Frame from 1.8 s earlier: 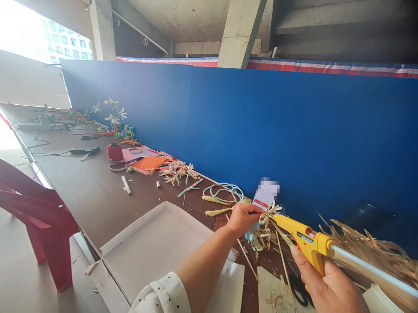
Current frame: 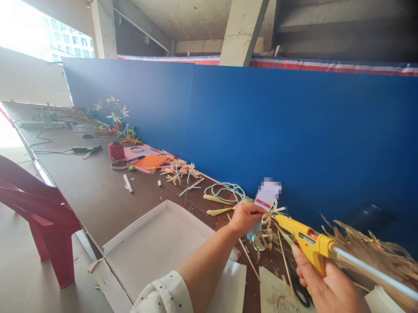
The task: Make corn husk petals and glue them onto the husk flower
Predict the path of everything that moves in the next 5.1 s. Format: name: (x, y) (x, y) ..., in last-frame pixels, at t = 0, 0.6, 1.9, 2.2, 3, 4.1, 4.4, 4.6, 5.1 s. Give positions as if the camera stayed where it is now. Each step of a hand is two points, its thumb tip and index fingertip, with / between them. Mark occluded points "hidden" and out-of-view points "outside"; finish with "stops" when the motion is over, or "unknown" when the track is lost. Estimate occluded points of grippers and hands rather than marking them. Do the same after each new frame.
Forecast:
yellow hot glue gun: (310, 240) (310, 241) (310, 241) (309, 241) (312, 242) hidden hidden hidden outside

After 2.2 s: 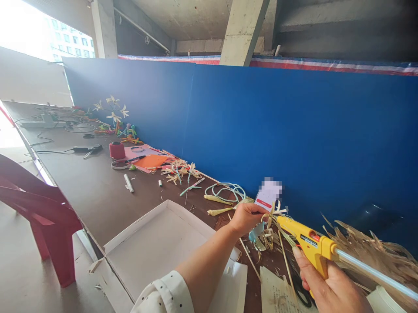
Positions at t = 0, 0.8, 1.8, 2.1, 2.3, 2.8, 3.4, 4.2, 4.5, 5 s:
yellow hot glue gun: (311, 242) (314, 242) hidden hidden hidden outside stops
corn husk flower: (273, 214) (274, 215) (273, 215) (274, 218) (274, 218) (275, 218) (275, 220) (276, 225) stops
left hand: (270, 218)/(270, 214) (270, 217)/(271, 215) (270, 218)/(269, 215) (272, 221)/(270, 218) (272, 221)/(271, 218) (272, 222)/(271, 218) (274, 224)/(273, 220) (273, 226)/(274, 223) stops

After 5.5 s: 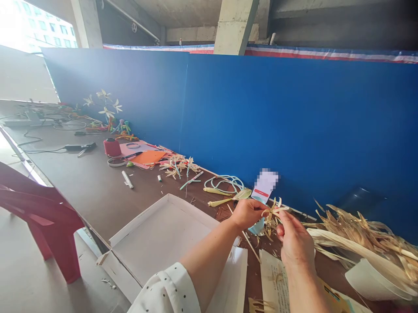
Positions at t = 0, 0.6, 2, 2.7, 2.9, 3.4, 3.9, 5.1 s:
corn husk flower: (274, 211) (274, 211) (269, 197) (267, 196) (266, 195) (263, 194) (266, 195) (268, 201)
left hand: (269, 213)/(270, 211) (268, 212)/(270, 210) (265, 197)/(263, 196) (265, 202)/(263, 200) (263, 200)/(262, 197) (261, 197)/(261, 194) (263, 201)/(262, 198) (268, 205)/(263, 203)
right hand: (280, 210)/(277, 207) (282, 209)/(278, 208) (273, 211)/(272, 207) (261, 203)/(262, 203) (261, 202)/(262, 201) (259, 202)/(260, 201) (259, 206)/(258, 206) (260, 209)/(259, 207)

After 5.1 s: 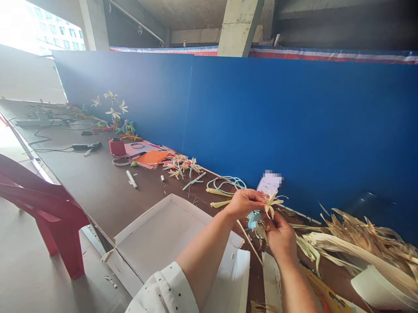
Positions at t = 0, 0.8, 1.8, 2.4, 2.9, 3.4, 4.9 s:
left hand: (272, 207)/(266, 205) (273, 211)/(268, 209) stops
right hand: (264, 211)/(262, 210) (284, 205)/(276, 207) (280, 208)/(280, 211) (276, 208)/(281, 211) (284, 205)/(279, 204) (274, 208)/(275, 205) (276, 209)/(280, 211)

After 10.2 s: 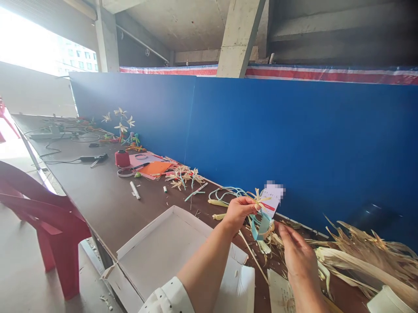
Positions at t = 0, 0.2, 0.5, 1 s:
right hand: (281, 225)/(279, 223) (291, 224)/(282, 224) (271, 233)/(271, 226) (270, 232)/(271, 226)

